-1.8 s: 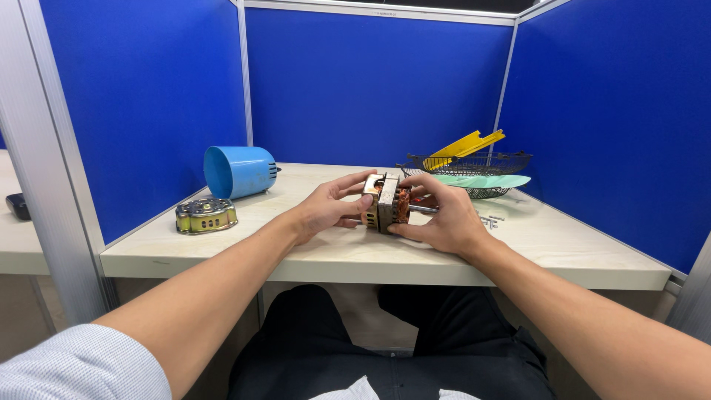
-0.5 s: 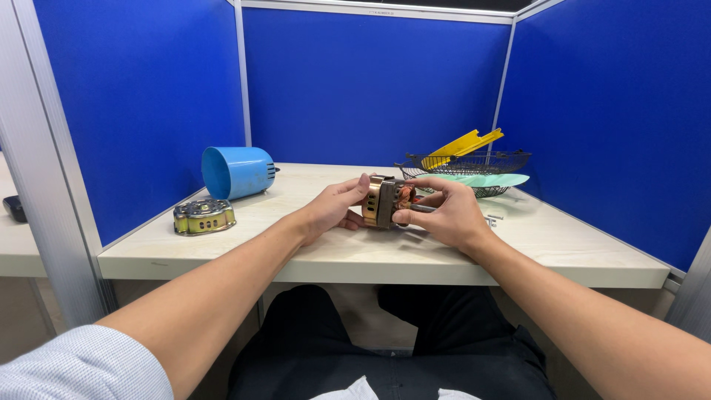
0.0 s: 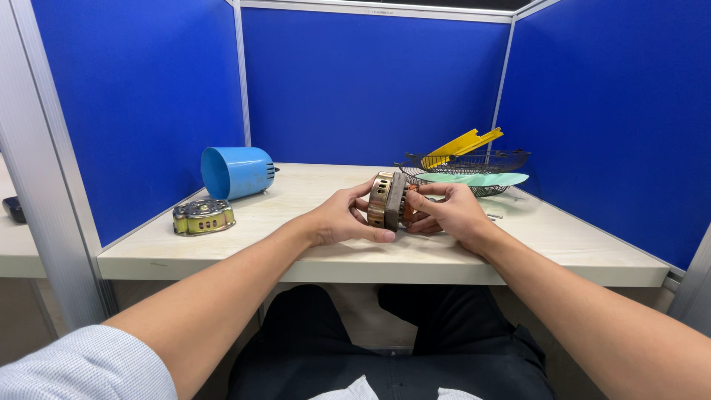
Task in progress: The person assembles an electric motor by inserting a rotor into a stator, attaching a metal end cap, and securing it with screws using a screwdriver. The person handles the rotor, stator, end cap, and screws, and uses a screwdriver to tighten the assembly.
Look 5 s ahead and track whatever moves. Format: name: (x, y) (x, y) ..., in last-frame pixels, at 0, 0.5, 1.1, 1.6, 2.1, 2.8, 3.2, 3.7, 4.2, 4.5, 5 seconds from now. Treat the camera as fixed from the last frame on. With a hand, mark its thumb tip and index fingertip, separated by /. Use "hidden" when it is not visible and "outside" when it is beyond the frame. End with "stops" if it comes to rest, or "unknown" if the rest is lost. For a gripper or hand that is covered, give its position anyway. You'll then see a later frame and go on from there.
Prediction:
motor body with copper windings and shaft: (393, 201) (388, 203) (386, 202) (381, 201) (375, 199) (376, 199) (377, 200) (384, 202) (385, 202) (385, 204) (376, 210)
left hand: (390, 237)/(385, 181) (382, 191)/(375, 174) (391, 213)/(367, 181) (384, 210)/(361, 183) (378, 209)/(357, 184) (381, 209)/(360, 185) (382, 210)/(358, 184) (384, 215)/(366, 185) (386, 216)/(366, 180) (388, 208)/(362, 177) (293, 192)/(279, 167)
right hand: (411, 196)/(408, 194) (399, 221)/(407, 184) (394, 221)/(410, 183) (414, 200)/(416, 192) (411, 208)/(408, 205) (408, 210)/(405, 203) (407, 215)/(406, 200) (405, 222)/(408, 216) (405, 220)/(408, 214) (410, 213)/(410, 208) (417, 202)/(417, 201)

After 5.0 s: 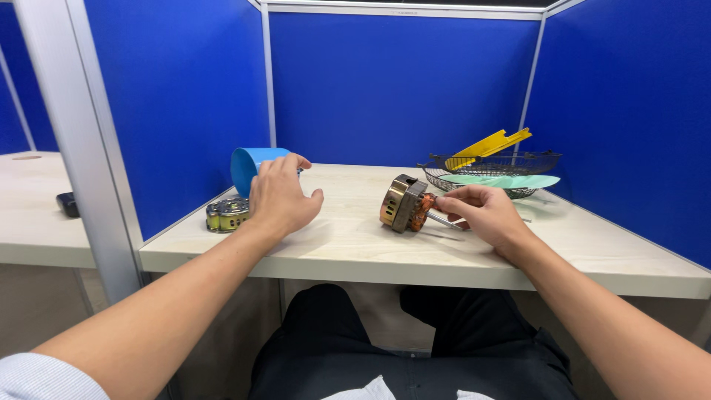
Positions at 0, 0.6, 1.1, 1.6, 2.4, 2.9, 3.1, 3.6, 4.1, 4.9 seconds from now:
motor body with copper windings and shaft: (408, 204) (408, 204) (408, 204) (408, 204) (408, 204) (408, 204) (408, 204) (414, 203) (415, 201) (389, 196)
brass-coloured metal end cap: (232, 214) (232, 214) (238, 208) (352, 179) (432, 159) (461, 181) (473, 171) (475, 186) (473, 190) (480, 188)
left hand: (318, 191)/(305, 167) (255, 217)/(215, 191) (256, 211)/(228, 192) (357, 198)/(346, 151) (439, 188)/(435, 135) (466, 213)/(477, 150) (453, 218)/(432, 132) (419, 214)/(400, 195) (425, 207)/(408, 193) (390, 184)/(382, 198)
right hand: (441, 201)/(441, 200) (439, 194)/(439, 196) (440, 194)/(440, 195) (443, 192)/(446, 183) (449, 192)/(469, 148) (444, 199)/(464, 163) (452, 193)/(471, 162) (456, 206)/(481, 164) (459, 217)/(478, 163) (464, 182)/(491, 159)

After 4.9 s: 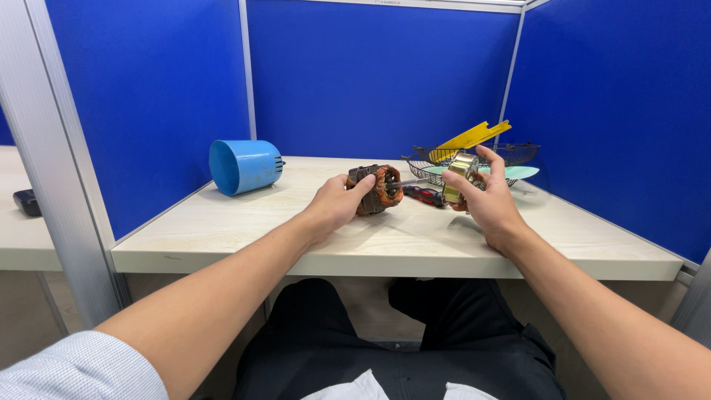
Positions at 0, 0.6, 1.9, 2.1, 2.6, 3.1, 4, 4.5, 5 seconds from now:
brass-coloured metal end cap: (462, 181) (453, 168) (465, 171) (459, 175) (424, 182) (420, 177) (410, 182) (405, 182) (400, 183)
right hand: (447, 175)/(474, 151) (433, 198)/(466, 137) (492, 156)/(454, 171) (481, 162)/(449, 172) (418, 193)/(435, 156) (411, 184)/(432, 148) (400, 198)/(421, 155) (395, 193)/(421, 158) (390, 194)/(415, 160)

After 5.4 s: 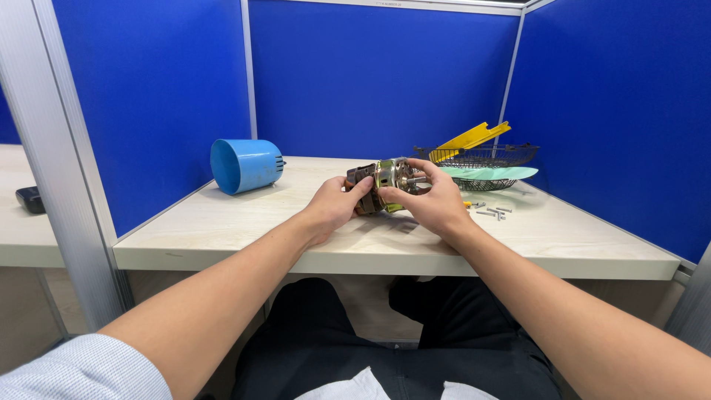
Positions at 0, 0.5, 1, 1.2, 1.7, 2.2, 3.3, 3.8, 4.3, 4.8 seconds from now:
brass-coloured metal end cap: (393, 184) (392, 189) (392, 188) (392, 189) (391, 192) (390, 192) (387, 188) (382, 190) stops
left hand: (370, 179)/(367, 192) (369, 180)/(364, 191) (366, 179)/(367, 188) (367, 179)/(366, 186) (368, 181)/(367, 184) (368, 181)/(366, 184) (398, 201)/(356, 185) (386, 204)/(344, 185) (378, 203)/(354, 182) (372, 211)/(362, 176)
right hand: (383, 195)/(405, 161) (382, 201)/(401, 161) (382, 201)/(400, 163) (383, 200)/(401, 167) (382, 204)/(400, 168) (382, 205)/(400, 169) (380, 215)/(399, 175) (376, 217)/(393, 173) (374, 218)/(388, 173) (386, 212)/(384, 166)

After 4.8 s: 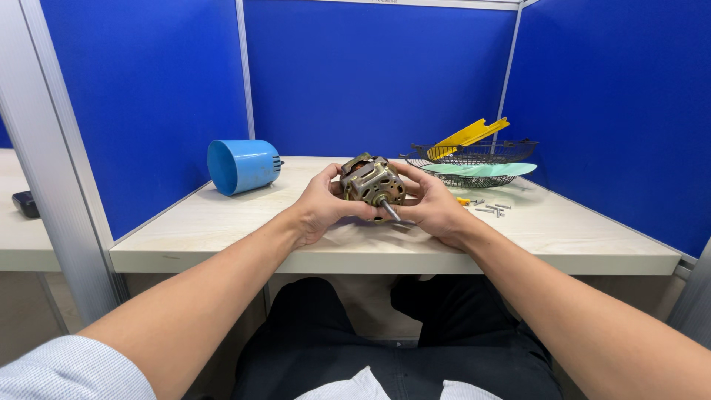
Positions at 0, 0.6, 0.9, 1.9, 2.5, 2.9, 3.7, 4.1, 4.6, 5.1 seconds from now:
motor body with copper windings and shaft: (358, 181) (364, 182) (359, 178) (335, 179) (339, 184) stops
brass-coloured metal end cap: (377, 190) (376, 179) (371, 173) (357, 185) (359, 191) (358, 191) (361, 192) stops
left hand: (371, 211)/(360, 176) (369, 182)/(364, 177) (361, 173)/(368, 177) (362, 184)/(334, 173) (365, 192)/(335, 179) (365, 195)/(335, 179) (370, 196)/(339, 181) stops
right hand: (385, 213)/(382, 166) (388, 189)/(383, 165) (385, 195)/(385, 164) (402, 199)/(404, 192) (448, 209)/(448, 203) (521, 207)/(519, 202) (511, 211)/(510, 205) (500, 212)/(499, 204) (502, 213)/(501, 211) (503, 199)/(506, 200)

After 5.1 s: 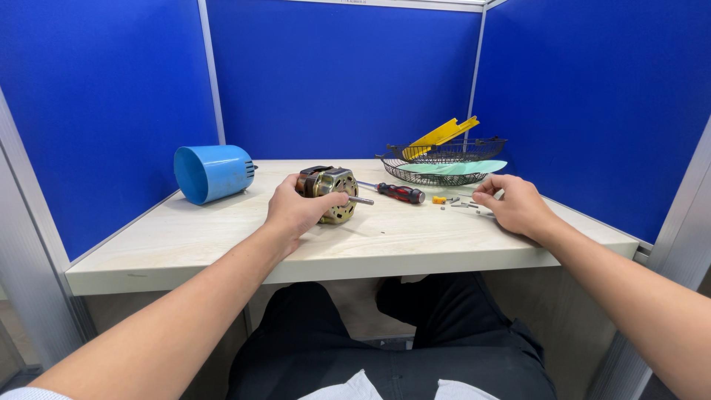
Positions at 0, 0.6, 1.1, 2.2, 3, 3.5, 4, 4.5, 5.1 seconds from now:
motor body with copper windings and shaft: (317, 190) (319, 189) (316, 187) (312, 186) (311, 186) (314, 186) (314, 186) (326, 188) (333, 189)
long silver screw: (475, 194) (348, 181) (331, 180) (320, 179) (317, 182) (321, 179) (321, 180) (337, 176) hidden
left hand: (346, 200)/(317, 184) (354, 199)/(320, 186) (354, 198)/(320, 185) (349, 201)/(320, 183) (349, 198)/(293, 171) (347, 198)/(301, 181) (349, 199)/(300, 181) (353, 200)/(310, 177) (357, 201)/(311, 179)
right hand: (474, 197)/(477, 197) (358, 182)/(363, 179) (337, 180)/(342, 178) (325, 181)/(332, 172) (322, 183)/(329, 171) (329, 180)/(330, 173) (326, 180)/(329, 171) (335, 180)/(348, 172) (445, 194)/(442, 179)

